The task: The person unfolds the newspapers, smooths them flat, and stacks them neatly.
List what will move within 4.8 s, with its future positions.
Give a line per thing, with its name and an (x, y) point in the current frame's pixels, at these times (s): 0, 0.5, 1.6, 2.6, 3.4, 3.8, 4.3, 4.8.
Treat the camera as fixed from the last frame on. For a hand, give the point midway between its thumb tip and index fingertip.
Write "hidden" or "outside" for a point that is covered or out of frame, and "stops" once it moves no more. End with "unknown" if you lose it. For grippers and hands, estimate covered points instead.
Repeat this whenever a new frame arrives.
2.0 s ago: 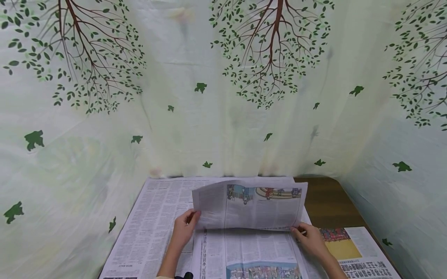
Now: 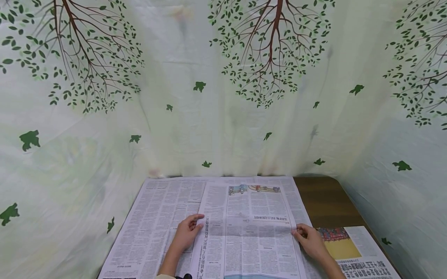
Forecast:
left hand: (197, 220) (198, 219) (199, 219) (230, 232) (250, 238) (261, 241) (271, 244) (279, 245)
right hand: (285, 230) (285, 226) (285, 227) (283, 228) (290, 237) (289, 243) (287, 238) (287, 239)

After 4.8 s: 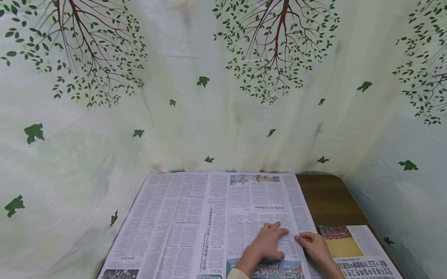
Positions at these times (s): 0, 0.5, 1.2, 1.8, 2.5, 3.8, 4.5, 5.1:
left hand: (280, 242) (283, 229) (286, 231) (283, 232) (286, 233) (283, 230) (274, 223) (256, 213)

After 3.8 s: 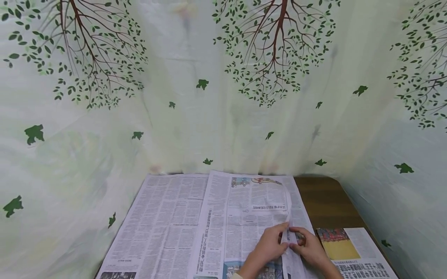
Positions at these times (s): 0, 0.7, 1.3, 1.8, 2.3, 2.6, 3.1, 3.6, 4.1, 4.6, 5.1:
newspaper with colorful cartoon illustrations: (247, 225) (249, 225) (253, 225) (255, 225) (254, 225) (250, 225) (245, 223) (236, 222) (227, 221) (225, 224) (224, 225)
left hand: (281, 232) (272, 224) (255, 214) (232, 211) (213, 206) (204, 206) (187, 209) (169, 217) (147, 225) (133, 240) (128, 247)
right hand: (284, 236) (285, 236) (286, 234) (291, 234) (294, 234) (297, 234) (302, 235) (305, 234) (308, 233) stops

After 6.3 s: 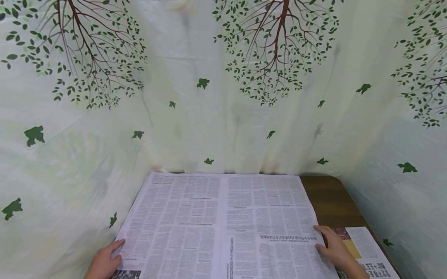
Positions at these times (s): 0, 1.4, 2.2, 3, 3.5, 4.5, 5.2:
folded newspaper with red masthead and yellow photo: (363, 257) (363, 257) (363, 257) (358, 253) (354, 251) (323, 242) (297, 239)
left hand: (117, 249) (161, 238) (197, 236) stops
right hand: (307, 236) (302, 241) (315, 248) unknown

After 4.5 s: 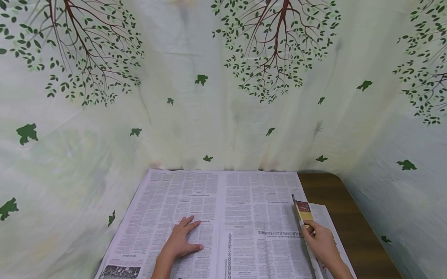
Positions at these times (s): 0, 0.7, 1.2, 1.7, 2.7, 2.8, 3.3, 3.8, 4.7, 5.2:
folded newspaper with red masthead and yellow photo: (322, 240) (297, 237) (281, 235) (270, 234) (266, 234) (266, 234) (267, 234) (259, 232) (247, 225) (245, 224)
right hand: (296, 223) (271, 223) (255, 221) (240, 222) (273, 229) (278, 230) (284, 245) (278, 246) (265, 239) (263, 238)

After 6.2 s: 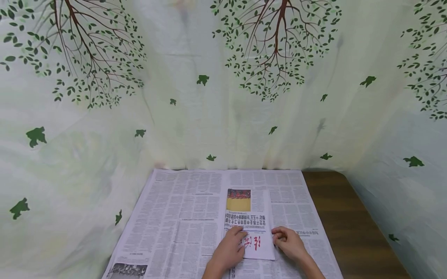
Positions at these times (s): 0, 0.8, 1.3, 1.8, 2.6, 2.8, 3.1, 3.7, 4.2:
left hand: (239, 240) (263, 247) (264, 248) (263, 248) (259, 238) (258, 237) (258, 237) (256, 236) (255, 233)

